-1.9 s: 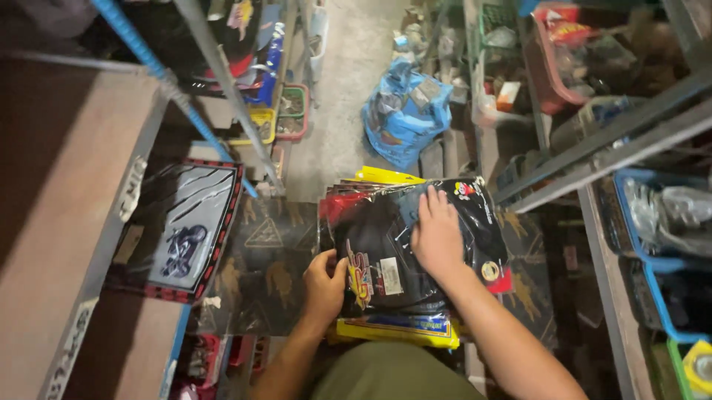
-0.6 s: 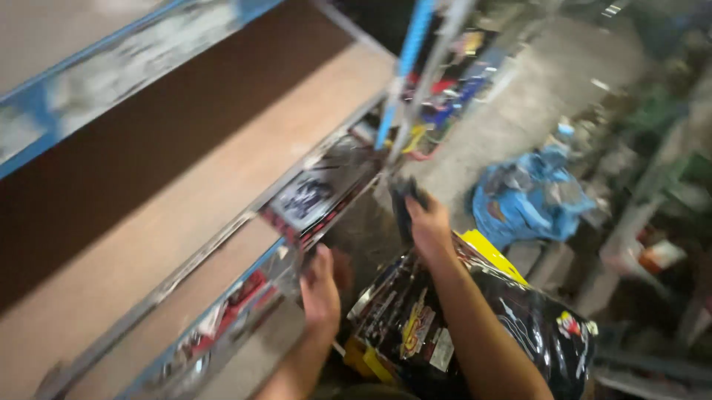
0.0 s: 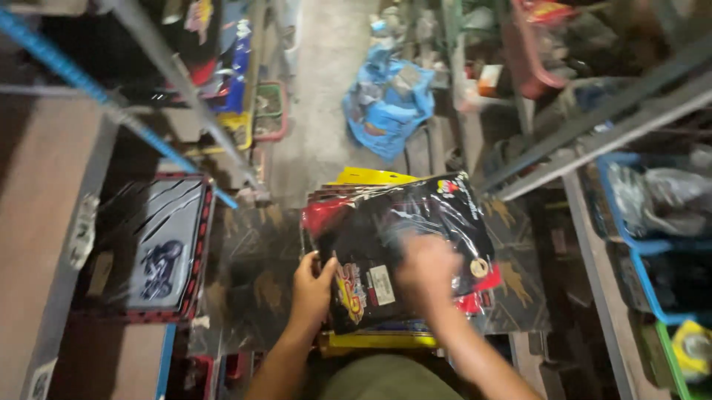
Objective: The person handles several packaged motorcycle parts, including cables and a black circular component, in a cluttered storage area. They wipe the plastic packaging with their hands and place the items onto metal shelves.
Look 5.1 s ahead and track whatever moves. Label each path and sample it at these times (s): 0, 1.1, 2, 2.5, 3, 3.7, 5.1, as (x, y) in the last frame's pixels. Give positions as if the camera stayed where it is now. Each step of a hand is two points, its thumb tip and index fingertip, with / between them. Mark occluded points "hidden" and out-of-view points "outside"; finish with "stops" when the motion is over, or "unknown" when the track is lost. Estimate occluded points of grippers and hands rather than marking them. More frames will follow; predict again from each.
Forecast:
dark blue-gray wiping cloth: (403, 239) (425, 191) (455, 244) (315, 260) (304, 257) (465, 218) (326, 241)
left hand: (332, 263)/(326, 255) (337, 276)/(333, 258) (332, 253)/(336, 241) (283, 269)/(328, 253) (282, 278)/(317, 270) (322, 269)/(325, 253) (281, 281)/(326, 258)
right hand: (406, 255)/(407, 234) (420, 197)/(419, 181) (453, 267)/(458, 240) (320, 279)/(314, 258) (309, 274)/(305, 257) (463, 239)/(471, 214) (334, 263)/(327, 238)

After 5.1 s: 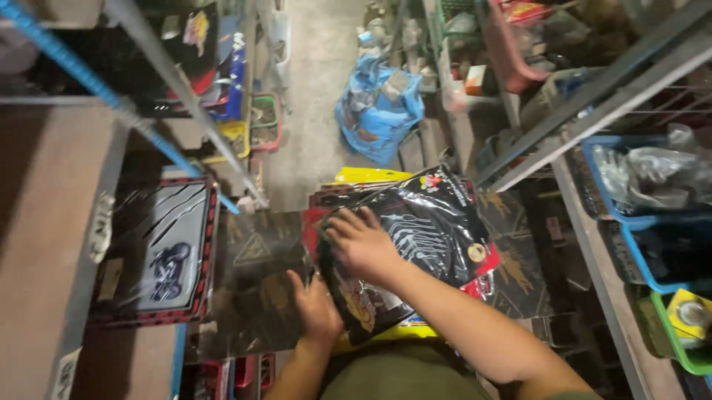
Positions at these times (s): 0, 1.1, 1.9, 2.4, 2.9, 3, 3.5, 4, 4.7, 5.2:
dark blue-gray wiping cloth: (332, 231) (457, 266) (334, 248) (392, 210) (442, 207) (452, 231) (445, 253) (363, 275) (394, 211) (443, 222)
right hand: (340, 252)/(333, 228) (460, 292)/(455, 266) (346, 267)/(331, 249) (401, 222)/(388, 206) (444, 225)/(437, 207) (455, 247)/(448, 229) (448, 274)/(439, 251) (372, 299)/(360, 282) (402, 226)/(391, 212) (444, 242)/(437, 225)

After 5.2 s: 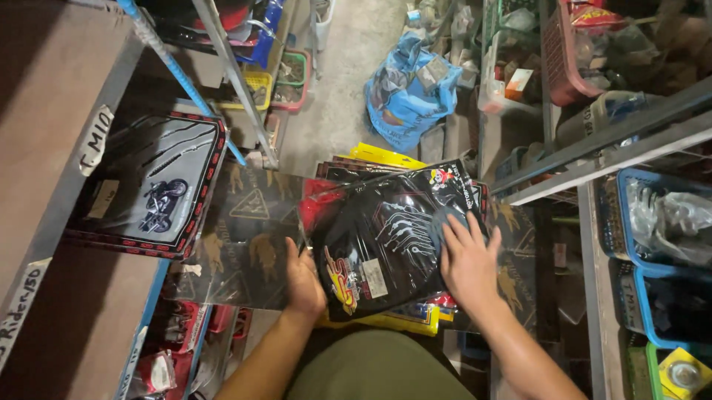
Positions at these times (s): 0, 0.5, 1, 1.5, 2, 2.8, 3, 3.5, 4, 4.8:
dark blue-gray wiping cloth: (447, 226) (423, 252) (370, 224) (414, 202) (431, 211) (359, 252) (364, 224) (406, 203) (430, 243) (369, 226)
right hand: (443, 246)/(441, 227) (428, 271)/(420, 251) (363, 251)/(356, 228) (414, 221)/(409, 202) (427, 235)/(423, 214) (357, 276)/(351, 258) (357, 250)/(350, 230) (404, 221)/(399, 204) (425, 262)/(421, 244) (369, 241)/(363, 221)

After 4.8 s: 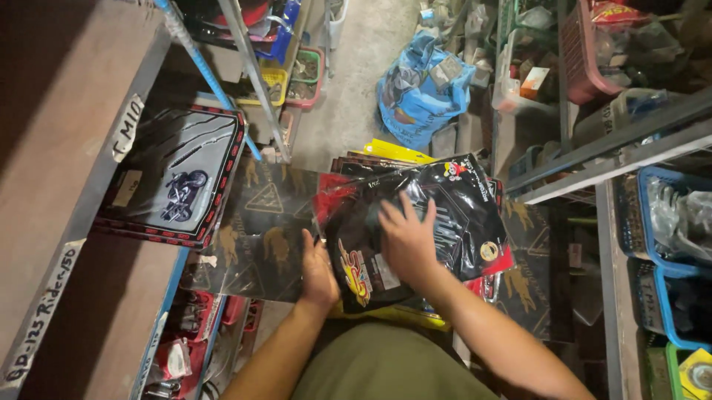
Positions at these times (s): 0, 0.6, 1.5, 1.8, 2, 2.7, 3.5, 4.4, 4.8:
dark blue-gray wiping cloth: (384, 220) (424, 201) (396, 228) (395, 210) (421, 203) (404, 223) (413, 215) (434, 173) (356, 185)
right hand: (383, 234)/(378, 215) (421, 219)/(418, 203) (391, 246)/(385, 229) (396, 225)/(391, 209) (419, 220)/(415, 206) (399, 242)/(392, 226) (410, 239)/(404, 219) (422, 185)/(434, 164) (362, 203)/(355, 190)

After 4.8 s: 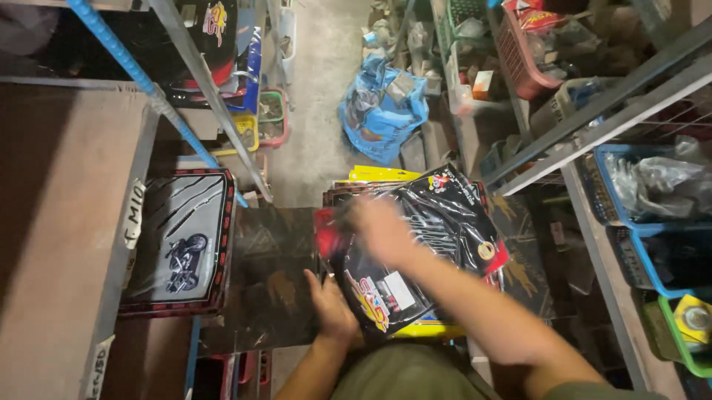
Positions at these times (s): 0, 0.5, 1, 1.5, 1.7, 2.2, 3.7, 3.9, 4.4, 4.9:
black plastic packet of coiled cable: (409, 247) (405, 237) (405, 242) (521, 221) (470, 250) (428, 251) (432, 233) (424, 241) (431, 237) (508, 210)
dark blue-gray wiping cloth: (349, 216) (375, 246) (466, 245) (711, 174) (572, 181) (392, 288) (376, 285) (457, 238) (446, 262) (582, 334)
left hand: (308, 271)/(346, 253) (332, 255)/(350, 244) (357, 260)/(348, 251) (455, 301)/(467, 287) (438, 311)/(447, 294) (357, 315)/(381, 298) (355, 263)/(385, 268) (376, 270)/(396, 263) (385, 275)/(395, 267) (433, 287)/(462, 260)
right hand: (359, 231)/(349, 221) (387, 267)/(385, 245) (469, 268)/(466, 245) (711, 185)/outside (578, 199)/(575, 192) (416, 299)/(394, 276) (398, 319)/(384, 289) (465, 266)/(456, 241) (462, 298)/(450, 272) (579, 319)/(552, 320)

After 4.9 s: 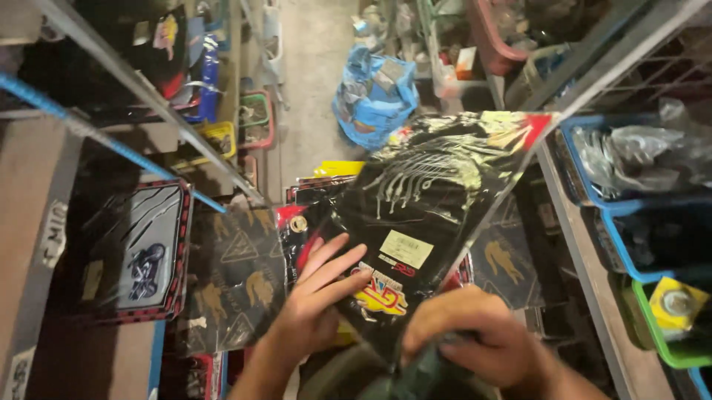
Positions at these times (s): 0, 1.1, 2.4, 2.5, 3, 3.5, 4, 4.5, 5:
black plastic packet of coiled cable: (421, 222) (364, 254) (369, 247) (369, 247) (369, 247) (367, 235) (373, 242) (365, 254) (365, 253)
dark blue-gray wiping cloth: (436, 364) (355, 183) (346, 256) (352, 257) (377, 276) (339, 235) (299, 271) (352, 192) (350, 225)
left hand: (344, 304)/(369, 277) (313, 309)/(313, 303) (346, 271)/(332, 261) (347, 273)/(338, 265) (351, 256)/(346, 248) (314, 305)/(300, 301) (317, 318)/(316, 306) (316, 315)/(319, 314) (294, 304)/(318, 305)
right hand: (433, 349)/(413, 348) (346, 197)/(348, 176) (357, 273)/(352, 245) (357, 275)/(354, 247) (380, 250)/(369, 219) (347, 267)/(331, 239) (312, 297)/(293, 273) (341, 225)/(339, 193) (352, 257)/(337, 228)

